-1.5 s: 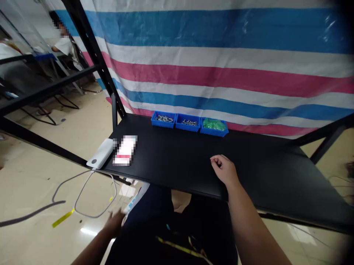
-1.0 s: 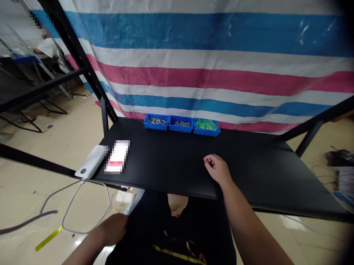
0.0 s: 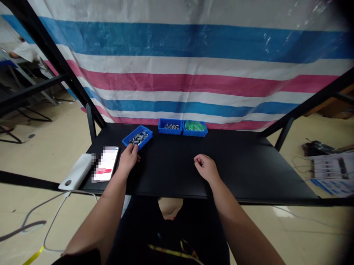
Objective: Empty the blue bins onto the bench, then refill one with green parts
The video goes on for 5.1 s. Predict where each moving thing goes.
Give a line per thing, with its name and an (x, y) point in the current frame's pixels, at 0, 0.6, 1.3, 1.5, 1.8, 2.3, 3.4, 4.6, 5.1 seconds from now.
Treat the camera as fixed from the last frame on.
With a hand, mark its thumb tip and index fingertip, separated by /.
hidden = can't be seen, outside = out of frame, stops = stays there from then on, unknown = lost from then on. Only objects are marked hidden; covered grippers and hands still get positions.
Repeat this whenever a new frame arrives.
blue plastic bin: (138, 138) (143, 151) (165, 148) (167, 147) (166, 146) (167, 148) (152, 144) (158, 145) (142, 133)
bunch of grey parts: (139, 138) (143, 153) (169, 150) hidden hidden hidden (166, 168) (169, 174) (177, 161)
left hand: (138, 145)/(139, 149) (142, 160)/(129, 153) (164, 164)/(159, 152) (163, 164)/(162, 154) (164, 164)/(153, 146) (161, 162)/(157, 147) (154, 156)/(143, 145) (152, 154)/(142, 147) (134, 127)/(129, 126)
right hand: (197, 161)/(195, 161) (195, 159)/(194, 159) (161, 156)/(177, 143) (163, 156)/(177, 143) (163, 154)/(173, 144) (162, 155)/(169, 146) (161, 165)/(170, 151) (156, 168)/(161, 150) (156, 167)/(160, 153)

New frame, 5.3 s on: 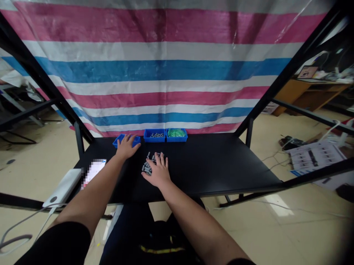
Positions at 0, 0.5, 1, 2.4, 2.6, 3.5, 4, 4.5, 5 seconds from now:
blue plastic bin: (155, 135) (155, 135) (155, 136) (177, 149) (184, 151) (169, 151) (162, 153) (162, 154) (169, 152)
bunch of silver screws: (157, 135) (157, 135) (157, 136) (176, 151) (182, 153) (166, 152) (156, 155) (154, 156) (158, 155)
left hand: (139, 143)/(136, 135) (149, 140)/(150, 136) (150, 141)/(151, 141) (161, 166)/(153, 150) (163, 167)/(158, 149) (161, 162)/(156, 150) (163, 173)/(153, 152) (162, 171)/(153, 153) (161, 170)/(154, 154)
right hand: (143, 174)/(146, 159) (141, 169)/(146, 153) (142, 168)/(146, 157) (181, 156)/(185, 155) (184, 157)/(190, 157) (169, 160)/(178, 154) (163, 163)/(172, 155) (162, 164)/(171, 156) (168, 162)/(178, 155)

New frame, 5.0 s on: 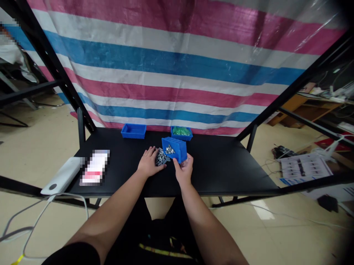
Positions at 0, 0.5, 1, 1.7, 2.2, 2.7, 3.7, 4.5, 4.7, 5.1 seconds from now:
blue plastic bin: (175, 149) (184, 149) (180, 149) (186, 148) (156, 148) (172, 144) (196, 154) (164, 136) (157, 132) (157, 132)
bunch of silver screws: (169, 150) (180, 150) (175, 150) (165, 155) stops
left hand: (165, 166)/(159, 150) (165, 167)/(158, 147) (164, 168)/(158, 148) (164, 168)/(158, 148) (148, 163)/(134, 148) (155, 168)/(145, 152) (163, 169)/(162, 153) (156, 155)/(152, 144) (152, 150)/(148, 140) (155, 149)/(153, 141)
right hand: (174, 159)/(184, 153) (182, 157)/(191, 154) (178, 158)/(188, 153) (185, 155)/(193, 155) (158, 160)/(168, 150) (174, 155)/(184, 150) (203, 156)/(207, 158) unknown

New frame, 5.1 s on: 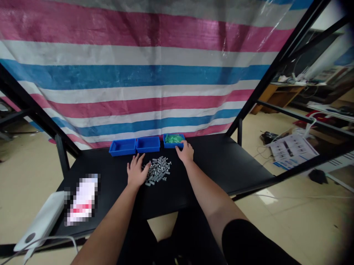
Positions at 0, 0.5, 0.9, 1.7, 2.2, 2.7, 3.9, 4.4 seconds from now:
blue plastic bin: (174, 141) (182, 148) (190, 157) (195, 167) (178, 162) (193, 156) (172, 142) (172, 142)
bunch of green packets: (174, 138) (182, 146) (190, 155) (194, 163) (153, 170) (147, 171) stops
left hand: (149, 163)/(145, 154) (146, 168)/(144, 161) (166, 169)/(163, 155) (190, 192)/(172, 164) (162, 193)/(136, 171) (157, 189)/(136, 171) (151, 187)/(138, 173) (138, 163)/(133, 155)

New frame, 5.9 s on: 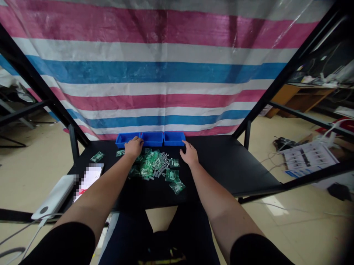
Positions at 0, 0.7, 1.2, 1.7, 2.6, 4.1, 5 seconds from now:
few small green packets: (175, 182) (175, 182) (175, 182) (171, 177) (177, 153) (168, 139) (168, 139)
left hand: (143, 142)/(143, 142) (114, 147)/(109, 142) (102, 151)/(102, 149) (131, 167)/(129, 167) (135, 178)/(132, 173) (135, 176)/(136, 172) (131, 174)/(130, 173)
right hand: (182, 150)/(182, 141) (183, 148)/(186, 143) (184, 159)/(187, 157) (167, 185)/(168, 168) (181, 154)/(183, 152) (179, 159)/(176, 157) (187, 152)/(183, 148)

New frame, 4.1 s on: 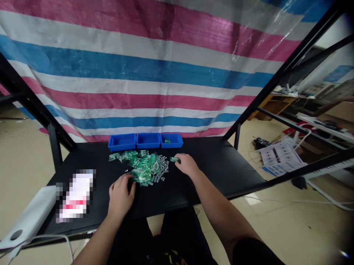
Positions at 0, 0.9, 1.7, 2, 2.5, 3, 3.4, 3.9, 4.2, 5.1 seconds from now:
left hand: (133, 182)/(133, 177) (128, 180)/(127, 179) (132, 183)/(128, 178) (133, 184)/(130, 180) (126, 188)/(129, 178) (122, 190)/(128, 181) (124, 185)/(127, 181) (128, 182)/(127, 182) (131, 183)/(131, 184) (130, 185)/(132, 184)
right hand: (178, 161)/(174, 159) (185, 154)/(181, 150) (147, 166)/(142, 168) (175, 141)/(172, 140) (151, 171)/(148, 164) (164, 142)/(163, 140) (163, 153)/(162, 151) (147, 179)/(144, 177) (158, 158)/(156, 157) (167, 140)/(166, 142)

